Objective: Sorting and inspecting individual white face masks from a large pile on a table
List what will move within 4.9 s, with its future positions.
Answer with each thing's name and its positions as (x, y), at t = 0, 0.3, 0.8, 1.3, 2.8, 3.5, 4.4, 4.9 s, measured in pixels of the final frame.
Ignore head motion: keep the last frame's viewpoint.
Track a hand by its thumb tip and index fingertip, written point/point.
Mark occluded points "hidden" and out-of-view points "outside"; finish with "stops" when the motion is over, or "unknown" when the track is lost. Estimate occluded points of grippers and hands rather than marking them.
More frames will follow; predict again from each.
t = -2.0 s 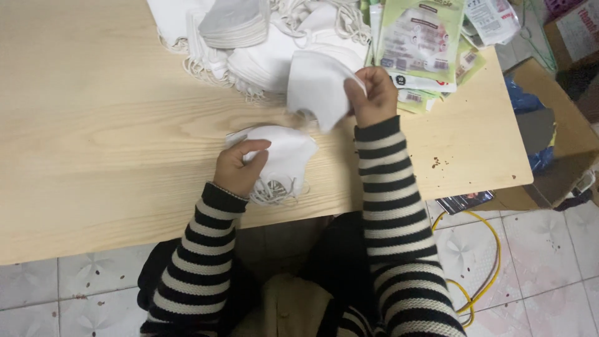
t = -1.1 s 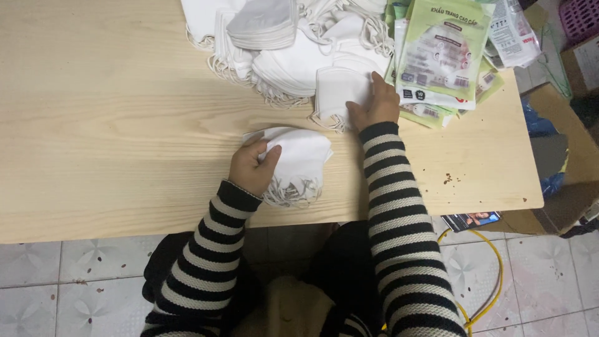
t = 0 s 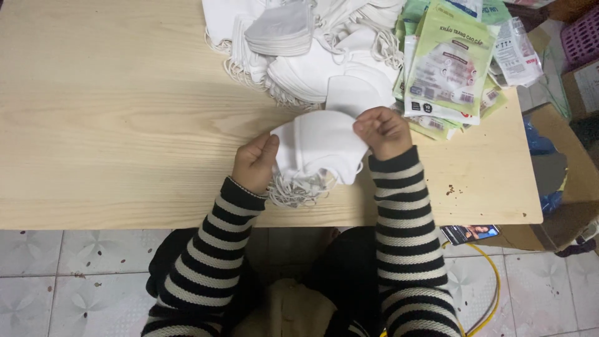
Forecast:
stack of white face masks: (288, 164) (294, 168) (294, 160) (307, 160) (300, 168) (366, 106) (352, 108) (366, 93)
small stack of white face masks: hidden hidden hidden hidden (247, 120) (286, 134) (275, 136) (281, 136)
white face mask: (329, 143) (314, 151) (337, 141) hidden hidden hidden hidden hidden
left hand: (272, 139)/(282, 140) (277, 133)/(291, 143) (278, 132)/(293, 142) (282, 139)/(290, 139) (227, 118)/(228, 109) (263, 126)/(260, 139) (245, 127)/(251, 127) (258, 126)/(269, 125)
right hand: (355, 122)/(360, 118) (337, 130)/(342, 126) (357, 121)/(363, 117) (364, 104)/(372, 94) (299, 174)/(312, 126) (353, 125)/(399, 74) (331, 146)/(349, 97) (349, 126)/(354, 118)

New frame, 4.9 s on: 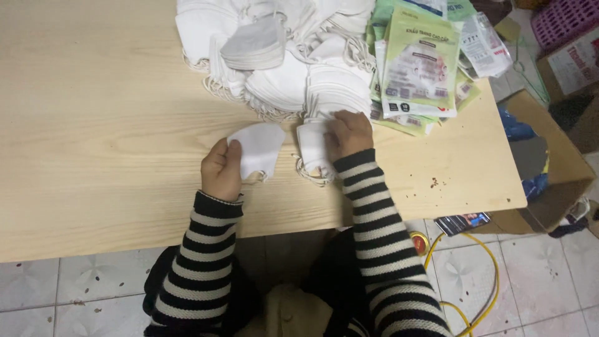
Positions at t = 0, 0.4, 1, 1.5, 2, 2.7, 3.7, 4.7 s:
small stack of white face masks: (257, 148) (259, 149) (245, 137) (271, 168) (274, 161) (269, 159) (276, 175) (269, 157)
white face mask: (314, 144) (317, 140) (328, 142) (293, 170) hidden hidden hidden hidden
white face mask: hidden hidden hidden hidden (314, 139) (320, 140) (292, 177) hidden
left hand: (233, 141)/(244, 139) (236, 139)/(248, 136) (240, 136)/(246, 127) (262, 154)/(274, 160) (252, 147)/(266, 149) (244, 145)/(259, 146) (265, 157)/(278, 162) (246, 145)/(258, 144)
right hand: (327, 132)/(330, 124) (335, 134)/(342, 125) (345, 132)/(353, 124) (298, 160)/(301, 149) (319, 132)/(320, 120) (329, 138)/(337, 130) (289, 166)/(295, 157) (331, 126)/(336, 121)

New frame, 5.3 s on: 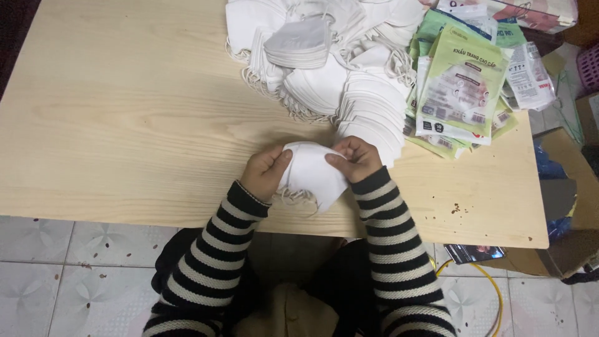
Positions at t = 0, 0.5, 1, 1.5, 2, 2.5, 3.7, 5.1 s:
small stack of white face masks: (299, 173) (307, 164) (304, 161) (302, 160) (299, 171) (309, 176) (295, 154) (304, 175)
white face mask: hidden (351, 150) (351, 150) (353, 153) (322, 176) (317, 179) hidden hidden
white face mask: hidden hidden hidden hidden hidden (365, 140) (350, 161) (314, 171)
left hand: (291, 148)/(302, 152) (289, 147)/(299, 153) (284, 144)/(294, 151) (281, 144)/(291, 150) (293, 150)/(302, 156) (301, 159)/(310, 157) (277, 142)/(283, 138) (288, 146)/(300, 155)
right hand: (327, 157)/(333, 150) (358, 142)/(362, 132) (371, 141)/(378, 134) (374, 137)/(377, 133) (328, 160)/(330, 150) (320, 160)/(324, 151) (365, 143)/(375, 136) (328, 149)/(329, 148)

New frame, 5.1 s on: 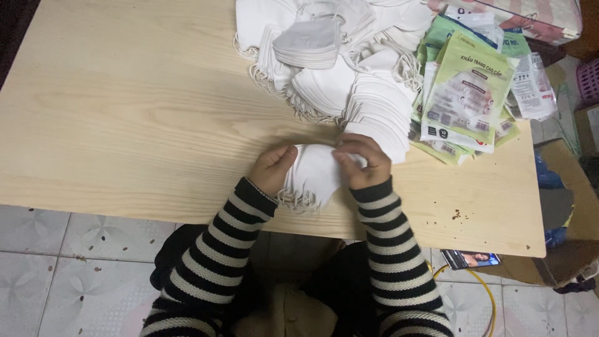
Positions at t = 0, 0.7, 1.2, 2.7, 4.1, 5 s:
white face mask: hidden hidden (358, 145) (360, 146) (320, 170) hidden
left hand: (294, 145)/(306, 155) (299, 153)/(310, 160) (295, 160)/(302, 129) (299, 152)/(302, 145) (302, 151)/(313, 148) (297, 147)/(308, 148)
right hand: (335, 150)/(336, 149) (324, 156)/(329, 154) (371, 146)/(384, 129) (380, 141)/(389, 135) (339, 143)/(348, 140) (394, 130)/(406, 133)

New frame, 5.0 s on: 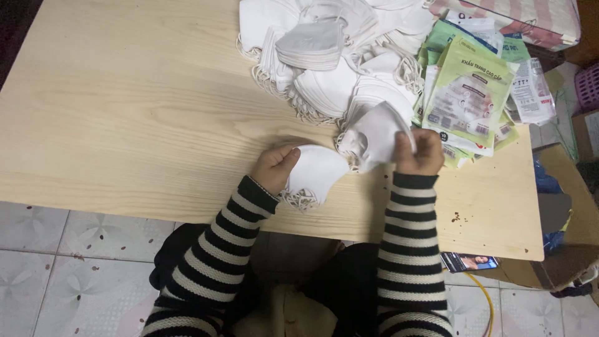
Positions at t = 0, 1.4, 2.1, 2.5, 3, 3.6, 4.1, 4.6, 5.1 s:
small stack of white face masks: (315, 173) (319, 174) (303, 171) (314, 178) (313, 173) stops
white face mask: (378, 134) (364, 135) (343, 168) (323, 174) hidden hidden hidden hidden hidden
left hand: (298, 148)/(309, 149) (302, 151)/(308, 152) (295, 145)/(303, 137) (302, 149)/(311, 145) (302, 148)/(310, 142) (301, 152)/(307, 146) stops
right hand: (394, 133)/(407, 136) (369, 143)/(385, 130) (346, 166)/(355, 144) (325, 172)/(331, 156) (371, 136)/(387, 123) (382, 138)/(394, 129) (375, 138)/(390, 126) (386, 134)/(391, 133) (375, 135)/(382, 132)

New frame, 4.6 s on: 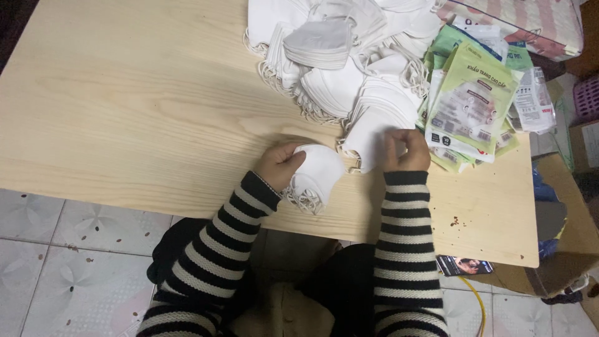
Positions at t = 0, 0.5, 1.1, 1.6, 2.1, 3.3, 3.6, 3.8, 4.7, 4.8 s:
small stack of white face masks: (316, 172) (316, 172) (308, 177) (316, 174) (316, 172) (315, 172) (315, 172) (316, 171) (308, 168) (303, 169)
white face mask: (368, 137) (366, 139) (327, 174) (320, 171) hidden hidden hidden hidden hidden hidden
white face mask: hidden hidden hidden hidden (368, 132) (368, 132) (368, 132) (368, 132) (357, 155) (335, 164)
left hand: (305, 148)/(312, 140) (304, 153)/(312, 144) (299, 148)/(307, 140) (306, 150)/(312, 141) (304, 150)/(309, 139) (301, 151)/(300, 145) (299, 148)/(301, 142) (305, 146)/(310, 139) (298, 145)/(302, 143) (295, 142)/(304, 143)
right hand: (391, 136)/(397, 136) (381, 137)/(387, 134) (333, 169)/(340, 156) (329, 166)/(338, 156) (376, 141)/(397, 125) (374, 138)/(385, 128) (376, 142)/(400, 123) (377, 138)/(390, 131) (368, 144)/(370, 143) (345, 153)/(348, 153)

